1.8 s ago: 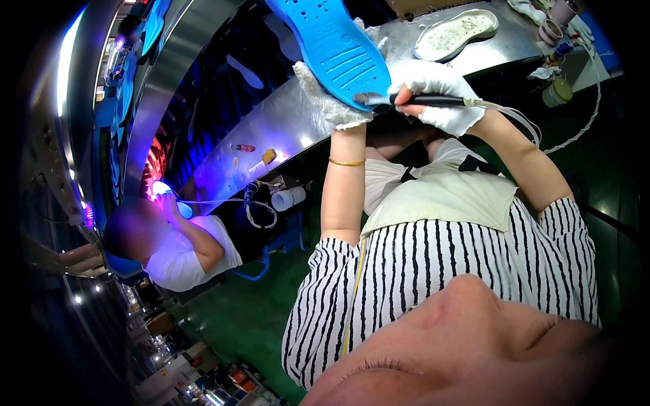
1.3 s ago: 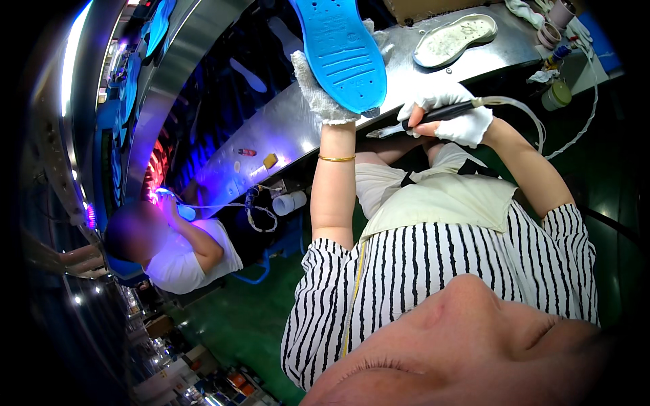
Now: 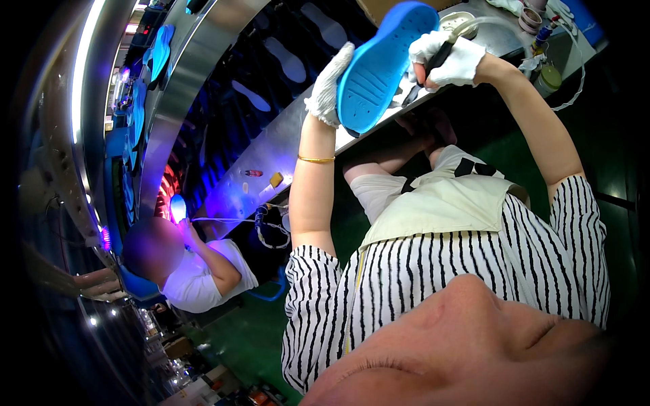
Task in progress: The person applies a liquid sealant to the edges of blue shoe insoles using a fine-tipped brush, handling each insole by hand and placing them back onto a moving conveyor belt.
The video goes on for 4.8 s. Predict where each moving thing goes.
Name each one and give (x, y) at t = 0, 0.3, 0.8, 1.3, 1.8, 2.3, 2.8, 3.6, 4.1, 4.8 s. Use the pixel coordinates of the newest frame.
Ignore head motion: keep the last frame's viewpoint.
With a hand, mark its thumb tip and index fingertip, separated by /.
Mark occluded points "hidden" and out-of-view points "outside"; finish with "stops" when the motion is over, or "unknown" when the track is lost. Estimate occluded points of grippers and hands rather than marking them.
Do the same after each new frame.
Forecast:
black-handled brush with feed tube: (429, 67) (404, 103) (386, 116) (394, 41) (430, 27) (445, 46) (442, 59) (388, 70) (378, 88) (448, 84)
blue shoe sole: (384, 61) (348, 49) (344, 60) (353, 69) outside outside hidden hidden hidden hidden
blue shoe sole: hidden hidden hidden hidden hidden hidden hidden (372, 142) (380, 126) (400, 120)
left hand: (344, 45)/(380, 55) (317, 65)/(351, 44) (317, 83)/(345, 63) (318, 86)/(355, 60) (213, 7)/outside outside (123, 78)/(113, 69) (302, 133)/(346, 90) (318, 120)/(353, 87) (355, 116)/(395, 91)
right hand: (433, 85)/(427, 79) (392, 110)/(392, 104) (375, 124)/(376, 116) (373, 52)/(372, 47) (419, 37)/(421, 28) (435, 55)/(439, 46) (438, 64)/(438, 55) (377, 82)/(383, 68) (371, 99)/(373, 89) (435, 89)/(436, 82)

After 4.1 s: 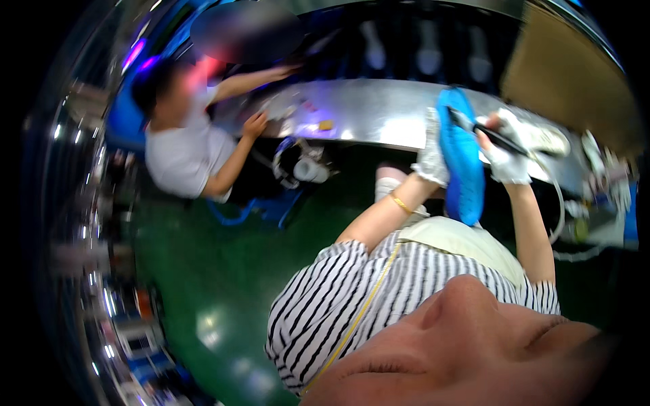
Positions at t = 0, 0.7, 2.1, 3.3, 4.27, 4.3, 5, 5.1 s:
black-handled brush with feed tube: (490, 133) (520, 169) (510, 164) (524, 152) (523, 168) (525, 169) (524, 168) (534, 158)
blue shoe sole: (461, 154) (475, 162) (477, 88) (487, 106) (493, 161) (492, 161) (480, 123) (494, 122)
left hand: (428, 113)/(463, 114) (453, 133)/(486, 143) (428, 86)/(498, 81) (498, 75)/(497, 94) (479, 122)/(506, 134) (478, 121)/(507, 134) (449, 92)/(487, 95) (453, 103)/(503, 110)
right hand: (479, 135)/(487, 130) (509, 164)/(513, 161) (503, 169)/(506, 161) (512, 162)/(515, 156) (516, 161)/(523, 154) (516, 164)/(523, 157) (511, 170)/(511, 163) (525, 155)/(526, 150)

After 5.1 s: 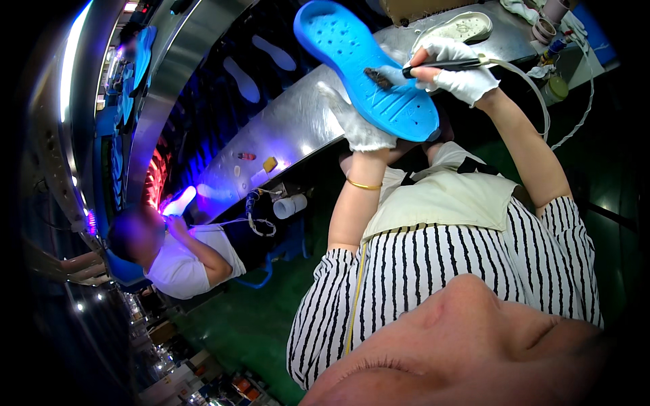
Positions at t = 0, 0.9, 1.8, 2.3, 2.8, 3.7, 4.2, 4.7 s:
black-handled brush with feed tube: (427, 68) (411, 97) (419, 106) (412, 88) (436, 73) (427, 58) (417, 42) (427, 83)
blue shoe sole: (366, 71) (328, 47) (343, 36) (391, 43) (405, 62) (379, 50) (386, 63) (363, 48)
left hand: (317, 90)/(367, 52) (293, 76)/(326, 30) (292, 54)/(345, 16) (342, 31)/(368, 35) (379, 34)/(399, 48) (341, 66)/(373, 46) (353, 73)/(382, 55) (327, 59)/(368, 44)
right hand: (414, 74)/(413, 67) (403, 110)/(402, 101) (409, 121)/(408, 111) (408, 103)/(402, 98) (435, 92)/(429, 85) (408, 63)/(410, 63) (394, 46)/(397, 45) (419, 94)/(418, 86)

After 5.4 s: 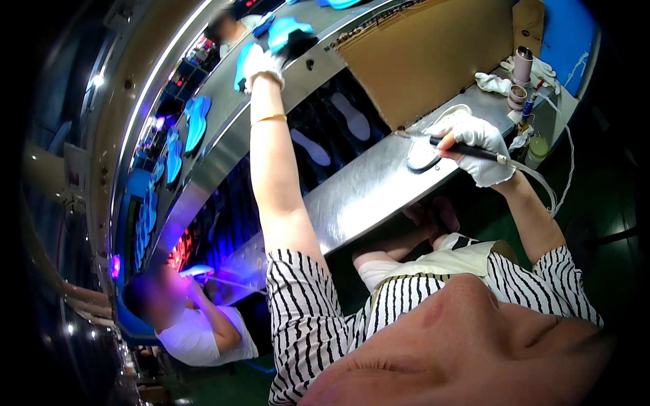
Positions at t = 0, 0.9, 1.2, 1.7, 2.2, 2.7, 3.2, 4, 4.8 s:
black-handled brush with feed tube: (453, 146) (442, 158) (436, 165) (402, 169) (392, 205) (416, 213) (410, 205) (410, 199) (408, 196)
blue shoe sole: hidden hidden (343, 214) (399, 217) (394, 216) (391, 223) (368, 190) (339, 171) (371, 170)
left hand: (286, 52)/(280, 45) (187, 151)/(176, 144) (253, 179)/(264, 196) (342, 203)/(376, 175) (342, 202)/(374, 179) (344, 212)/(383, 193) (335, 205)/(373, 174) (306, 205)/(353, 152) (358, 147)/(376, 152)
right hand: (444, 156)/(446, 150) (428, 169)/(429, 152) (419, 174)/(422, 165) (393, 178)/(395, 169) (389, 206)/(387, 198) (412, 223)/(411, 216) (406, 212)/(405, 206) stops

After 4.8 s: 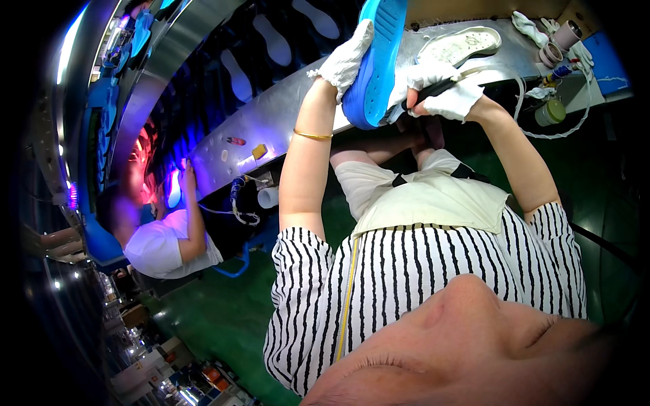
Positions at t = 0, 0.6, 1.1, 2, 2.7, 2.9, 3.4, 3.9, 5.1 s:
black-handled brush with feed tube: (422, 95) (428, 76) (437, 62) (417, 113) (438, 71) (422, 108) (427, 93) (432, 116) (438, 77)
blue shoe sole: (378, 56) (357, 52) (380, 99) (368, 78) (383, 61) (370, 51) (354, 48) (362, 42) (394, 46)
left hand: (369, 25)/(387, 38) (337, 24)/(364, 35) (352, 77)/(387, 70) (326, 69)/(351, 52) (336, 76)/(380, 51) (325, 68)/(368, 36) (310, 67)/(353, 27) (310, 50)/(359, 20) (351, 36)/(393, 37)
right hand: (417, 108)/(414, 102) (427, 89)/(425, 81) (421, 66)/(427, 58) (408, 117)/(409, 107) (429, 77)/(428, 70) (416, 113)/(417, 104) (418, 105)/(417, 99) (423, 125)/(423, 117) (430, 93)/(427, 83)

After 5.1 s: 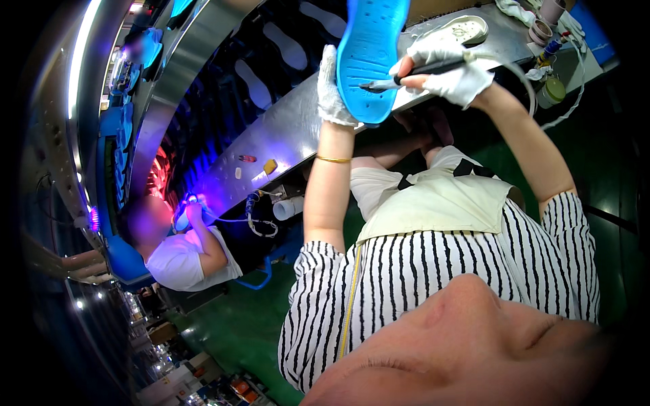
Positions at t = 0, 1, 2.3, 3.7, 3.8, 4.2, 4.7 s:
black-handled brush with feed tube: (414, 74) (384, 100) (459, 38) (429, 78) (412, 83) (359, 73) (371, 103)
blue shoe sole: (372, 51) (355, 61) outside hidden hidden hidden hidden
blue shoe sole: hidden hidden hidden (340, 150) (347, 144) (376, 121) (368, 120)
left hand: (327, 48)/(369, 41) (323, 80)/(359, 57) outside (259, 121)/(299, 91) (274, 129)/(326, 88) (303, 108)/(341, 73) (299, 106)/(340, 76)
right hand: (409, 91)/(405, 82) (376, 101)/(380, 94) (449, 51)/(456, 40) (418, 86)/(421, 75) (403, 89)/(406, 79) (348, 80)/(350, 69) (363, 114)/(362, 103)

